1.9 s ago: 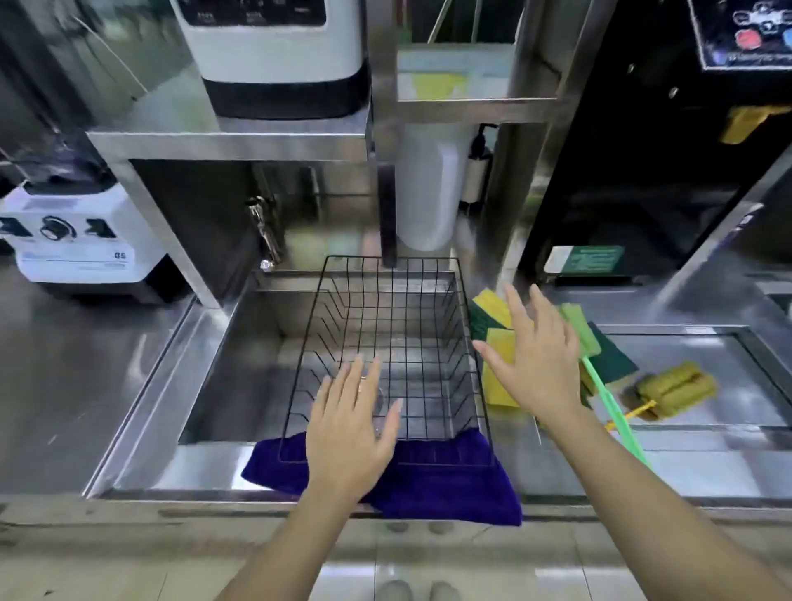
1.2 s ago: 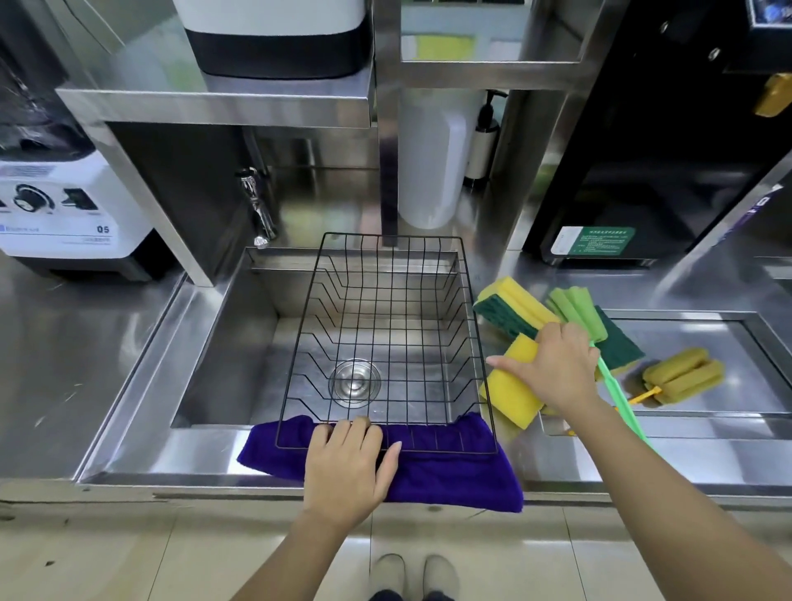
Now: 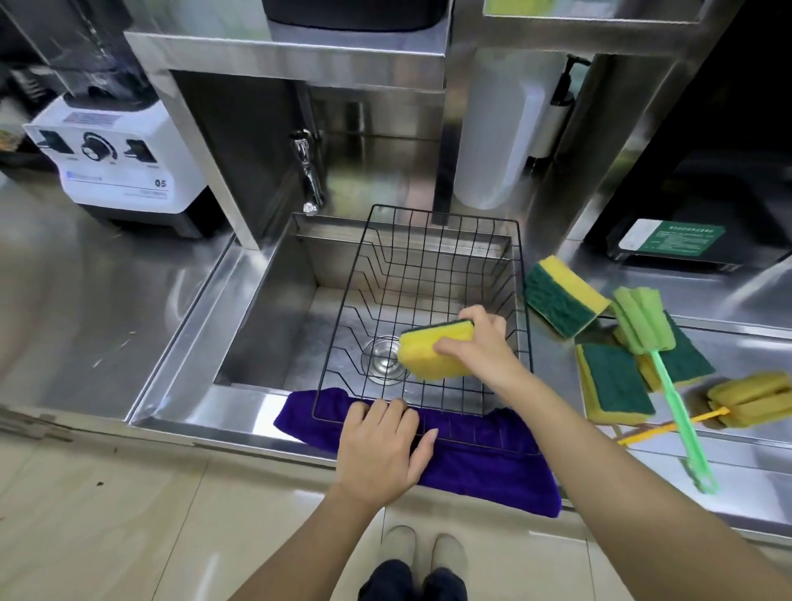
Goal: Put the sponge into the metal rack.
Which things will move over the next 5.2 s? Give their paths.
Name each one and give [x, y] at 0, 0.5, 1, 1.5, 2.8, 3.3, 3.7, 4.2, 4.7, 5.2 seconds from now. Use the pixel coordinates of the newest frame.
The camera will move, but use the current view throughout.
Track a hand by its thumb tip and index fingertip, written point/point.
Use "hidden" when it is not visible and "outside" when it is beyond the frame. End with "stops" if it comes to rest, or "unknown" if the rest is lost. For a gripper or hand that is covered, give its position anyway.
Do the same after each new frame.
yellow and dark green sponge: [434, 349] [414, 361] [393, 374] stops
yellow and green sponge: [566, 296] [566, 296] [566, 296] [566, 296] [448, 285] [400, 325] [395, 331] [404, 332] stops
left hand: [427, 419]/[402, 424] [428, 419]/[403, 424] [428, 420]/[403, 424] [427, 423]/[408, 414] [427, 419]/[403, 423] [428, 421]/[404, 425] [427, 419]/[404, 426] [462, 414]/[440, 390] [509, 421]/[481, 429] [508, 421]/[481, 431]
right hand: [429, 346]/[448, 321] [410, 374]/[434, 346] [409, 383]/[403, 355] [410, 375]/[398, 355] [454, 273]/[454, 262] [407, 316]/[411, 312] [401, 321]/[402, 316] [482, 273]/[480, 265] [587, 324]/[597, 311] [582, 371]/[607, 348]

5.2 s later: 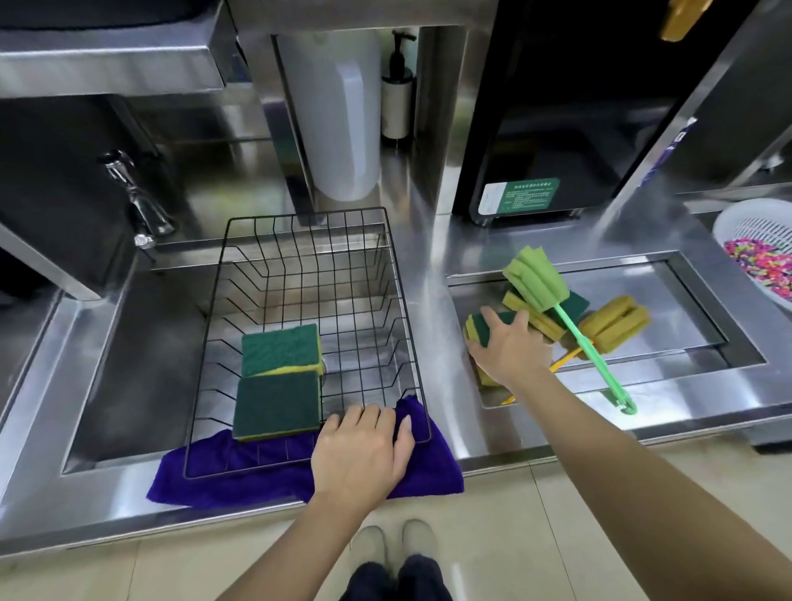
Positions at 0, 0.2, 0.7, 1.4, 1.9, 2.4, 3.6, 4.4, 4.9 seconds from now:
yellow and green sponge: [490, 342] [488, 340] [398, 276] [255, 288] [263, 311] [299, 306] [282, 311] stops
yellow and green sponge: [553, 311] [553, 311] [553, 311] [553, 311] [553, 311] [553, 311] [532, 294] [359, 236] [294, 253]
left hand: [400, 413]/[380, 430] [402, 413]/[381, 429] [355, 413]/[336, 431] [312, 420]/[299, 438] [314, 419]/[300, 441] [333, 419]/[320, 440] [425, 423]/[395, 429] [341, 413]/[318, 428] [338, 418]/[323, 431]
right hand: [469, 340]/[488, 312] [470, 338]/[507, 293] [394, 271]/[423, 250] [278, 316]/[279, 277] [274, 327]/[274, 306] [307, 322]/[303, 292] [522, 306]/[562, 293] [358, 253]/[383, 232] [300, 270]/[315, 246]

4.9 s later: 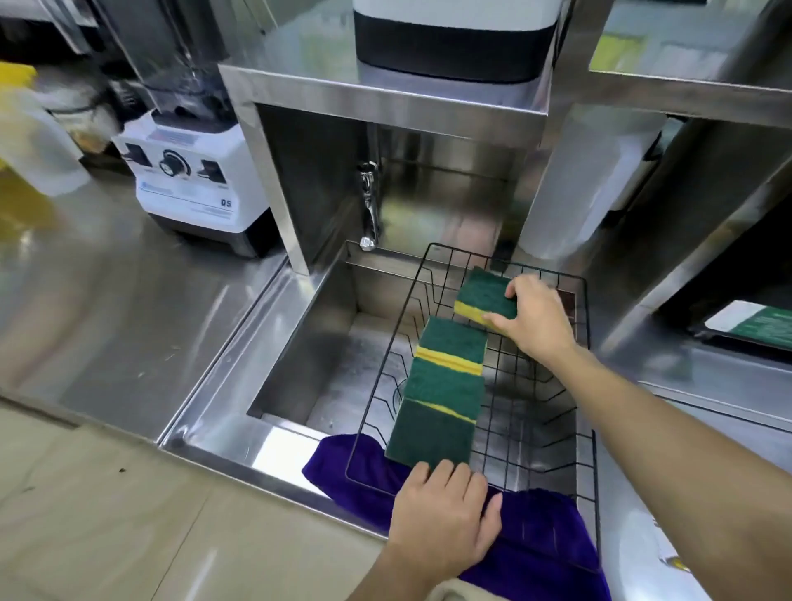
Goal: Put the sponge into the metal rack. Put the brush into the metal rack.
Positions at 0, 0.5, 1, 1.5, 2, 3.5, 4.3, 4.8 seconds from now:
yellow and green sponge: [486, 297] [452, 304] [460, 308] stops
green sponge brush: [698, 461] [698, 461] [698, 461] [698, 461] [760, 513] [497, 388] [505, 398] [505, 398]
yellow sponge brush with orange handle: [676, 563] [676, 563] [676, 563] [676, 563] [676, 563] [676, 563] [676, 563] outside
left hand: [492, 488]/[468, 491] [492, 491]/[469, 495] [488, 490]/[467, 499] [586, 555]/[542, 538] [588, 551]/[540, 532] [513, 496]/[476, 501] [590, 555]/[536, 526] [591, 556]/[535, 530]
right hand: [484, 315]/[507, 297] [450, 318]/[467, 312] [482, 325]/[491, 294] [664, 406]/[701, 385] [681, 472]/[711, 449] [491, 391]/[505, 341] [769, 486]/outside [776, 528]/outside

